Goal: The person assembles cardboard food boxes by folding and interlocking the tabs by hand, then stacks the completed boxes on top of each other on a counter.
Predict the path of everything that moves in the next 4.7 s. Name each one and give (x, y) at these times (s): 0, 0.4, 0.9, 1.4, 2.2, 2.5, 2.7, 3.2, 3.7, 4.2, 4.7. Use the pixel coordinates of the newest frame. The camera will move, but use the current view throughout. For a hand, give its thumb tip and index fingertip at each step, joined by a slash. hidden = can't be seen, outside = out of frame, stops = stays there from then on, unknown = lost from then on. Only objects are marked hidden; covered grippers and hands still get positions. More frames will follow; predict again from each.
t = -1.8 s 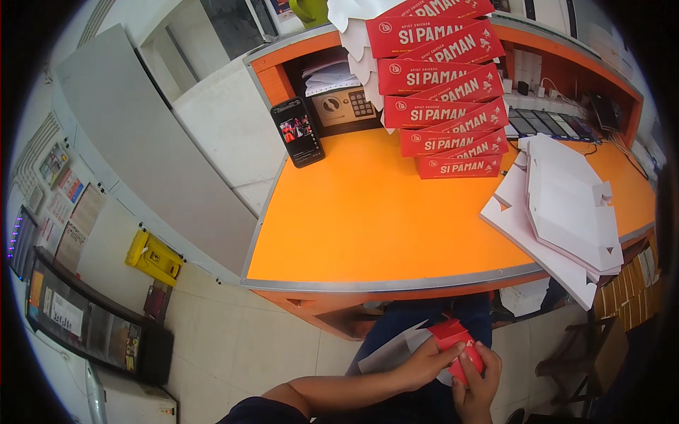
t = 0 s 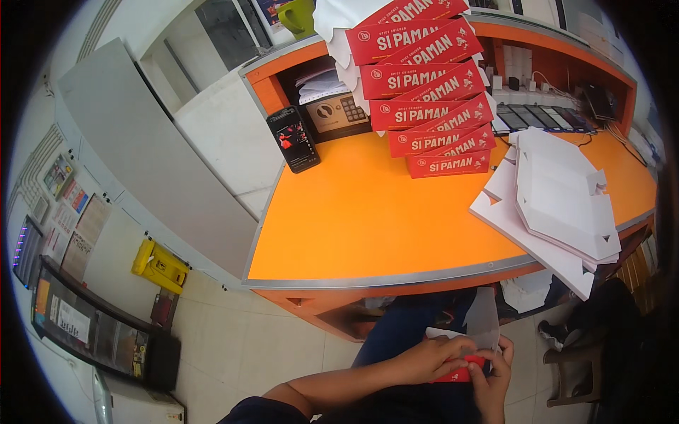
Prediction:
red and white cardboard food box: (467, 350) (469, 347) (458, 351) (465, 339) (488, 346) (476, 349) (474, 345) (475, 347) (477, 351) (487, 369) (484, 361)
left hand: (462, 365)/(471, 345) (466, 345)/(470, 332) (468, 342)/(476, 328) (480, 364)/(490, 350) (470, 370)/(474, 343) (441, 369)/(442, 349) (441, 361)/(444, 338) (439, 357)/(441, 336) (439, 369)/(440, 363) (432, 395)/(451, 344) (419, 399)/(438, 330)
right hand: (466, 369)/(473, 359) (454, 370)/(474, 346) (463, 371)/(478, 344) (485, 369)/(492, 352) (525, 361)/(523, 354) (511, 369)/(509, 365) (500, 375)/(500, 368) (485, 381)/(501, 368) (491, 382)/(501, 370) (505, 406)/(510, 398) (511, 411)/(528, 380)

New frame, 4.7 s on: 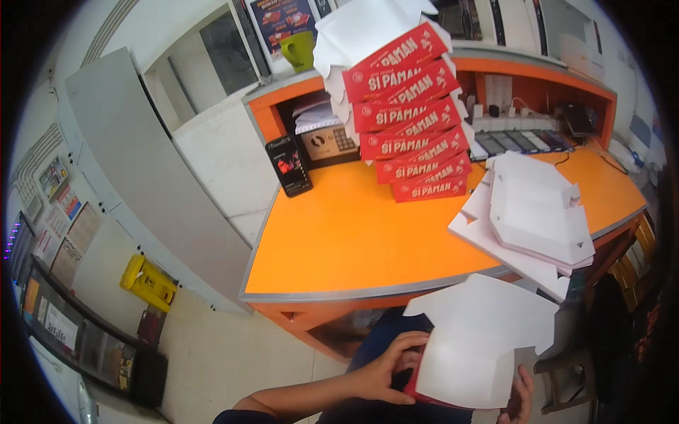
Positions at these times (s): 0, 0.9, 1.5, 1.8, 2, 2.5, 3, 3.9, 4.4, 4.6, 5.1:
red and white cardboard food box: (469, 366) (311, 8) (369, 29) (372, 37) (364, 43) (356, 44) stops
red and white cardboard food box: (538, 208) (538, 208) (538, 208) (538, 208) (538, 208) (538, 208) (538, 208) (541, 195) (533, 104) (571, 107) (530, 359)
left hand: (409, 401)/(423, 337) (286, 49)/(264, 34) (330, 51)/(318, 26) (337, 58)/(328, 34) (336, 58)/(319, 38) (314, 51)/(288, 35) (522, 243)/(537, 219) (525, 215)/(522, 213) (492, 110)/(494, 109) (511, 169)/(517, 159) (477, 375)/(493, 371)
right hand: (501, 410)/(514, 380) (426, 390)/(435, 371) (427, 389)/(436, 371) (427, 390)/(436, 371) (427, 389)/(435, 371) (423, 386)/(431, 372) (421, 387)/(430, 370) (424, 384)/(430, 369) (423, 384)/(429, 369) (428, 382)/(436, 367) (437, 377)/(460, 357)

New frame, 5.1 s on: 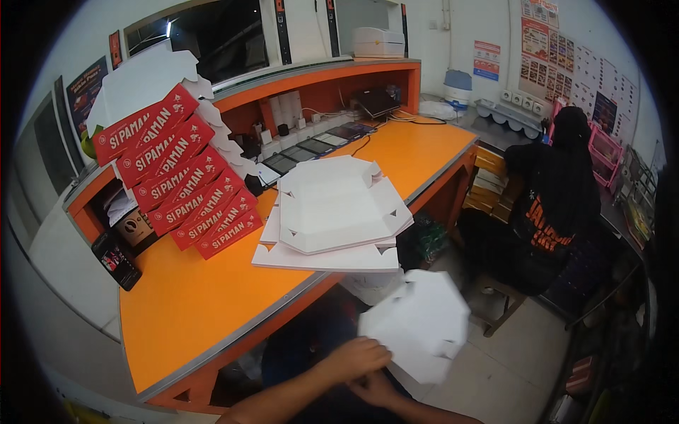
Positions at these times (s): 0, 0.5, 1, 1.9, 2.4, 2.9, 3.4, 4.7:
red and white cardboard food box: (416, 324) (323, 349) (321, 368) (315, 357) (315, 360) (317, 355) (357, 351) (326, 349)
left hand: (375, 364)/(386, 354) (348, 390)/(348, 381) (312, 356)/(321, 352) (319, 355)/(333, 351) (317, 356)/(330, 352) (337, 362)/(347, 354) (359, 376)/(365, 366) (320, 364)/(319, 344)
right hand: (347, 383)/(354, 357) (364, 356)/(360, 337) (354, 385)/(329, 376) (348, 375)/(338, 357) (350, 377)/(338, 363) (348, 380)/(344, 358) (385, 374)/(381, 356) (339, 355)/(340, 347)

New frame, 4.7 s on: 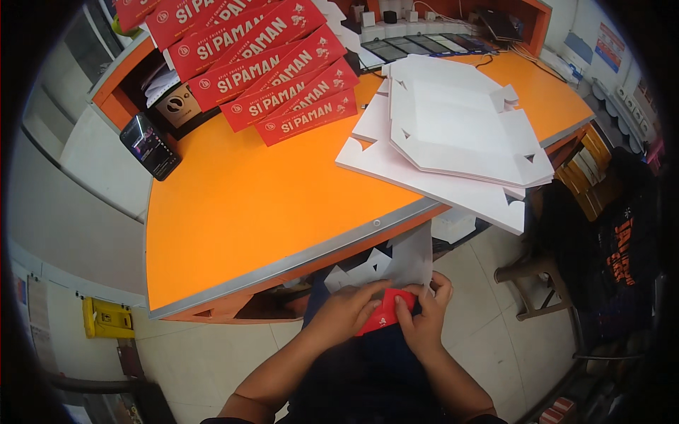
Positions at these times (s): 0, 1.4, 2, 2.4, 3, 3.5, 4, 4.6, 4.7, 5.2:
red and white cardboard food box: (390, 288) (401, 286) (394, 291) (400, 292) (406, 281) (409, 274) (410, 275) (409, 280) stops
left hand: (377, 304)/(385, 280) (339, 280)/(334, 268) (357, 292)/(370, 287) (363, 289)/(378, 293) (380, 296)/(389, 295) (389, 300)/(397, 289) (389, 298)/(394, 291) (387, 298)/(381, 284) (384, 295)/(377, 282) (389, 299)/(370, 279)
right hand: (400, 299)/(407, 289) (427, 329)/(444, 286) (413, 330)/(414, 302) (408, 326)/(419, 299) (392, 328)/(394, 321) (398, 319)/(397, 305) (397, 321)/(399, 309) (398, 326)/(399, 317) (397, 328)/(397, 319) (400, 323)/(403, 317)

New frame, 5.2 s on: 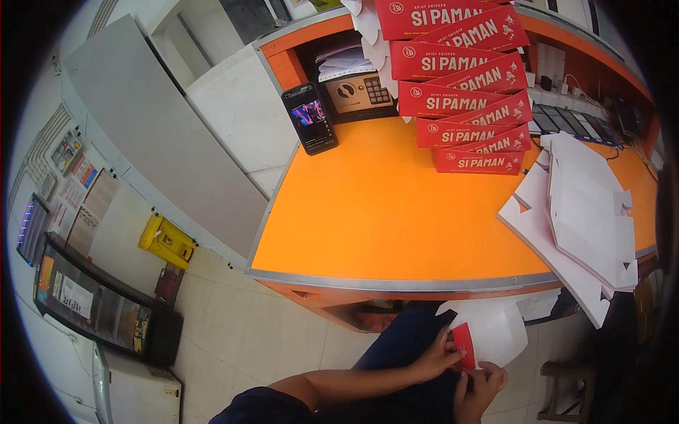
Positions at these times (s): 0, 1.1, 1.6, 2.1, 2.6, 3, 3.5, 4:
red and white cardboard food box: (488, 336) (495, 350) (520, 362) hidden hidden hidden (486, 360) (484, 372)
left hand: (464, 350)/(455, 325) (473, 366)/(468, 340) (478, 380)/(483, 350) (488, 378)/(495, 341) (485, 380)/(496, 345) (481, 381)/(491, 348) (475, 383)/(489, 350) (464, 377)/(477, 345)
right hand: (466, 374)/(473, 370) (478, 385)/(483, 385) (481, 403)/(487, 404) (493, 391)/(499, 393) (491, 377)/(497, 383) (494, 375)/(499, 371) (485, 382)/(491, 390) (469, 385)/(474, 387)

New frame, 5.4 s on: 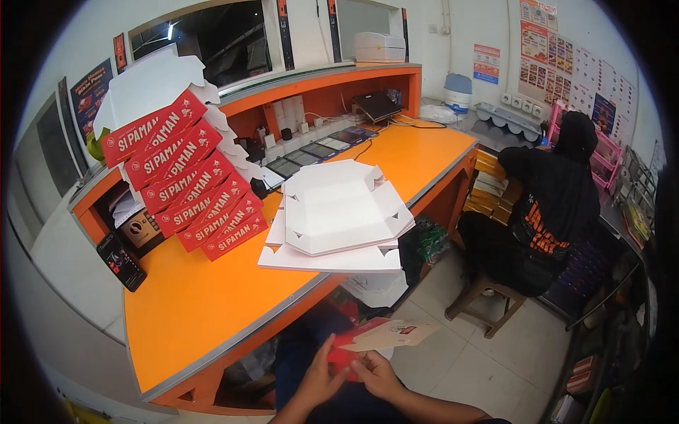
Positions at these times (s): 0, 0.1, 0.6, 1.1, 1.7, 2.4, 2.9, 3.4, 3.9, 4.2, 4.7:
red and white cardboard food box: (366, 347) (366, 344) (372, 342) (368, 342) (372, 341) (372, 350) (334, 331) (123, 146) (135, 66) (150, 94) (149, 100)
left hand: (350, 370)/(331, 338) (348, 369)/(333, 337) (352, 367)/(350, 340) (347, 363)/(348, 339) (345, 361)/(342, 339) (349, 368)/(335, 337) (305, 352)/(281, 320) (69, 199)/(74, 182) (91, 84)/(100, 82) (107, 106)/(112, 118) (113, 119)/(115, 117)
right hand: (353, 363)/(353, 361) (354, 363)/(352, 359) (362, 347)/(364, 333) (368, 337)/(369, 328) (359, 347)/(364, 348) (364, 352)/(366, 347) (368, 369)/(367, 363) (350, 384)/(347, 380) (345, 390)/(344, 384) stops

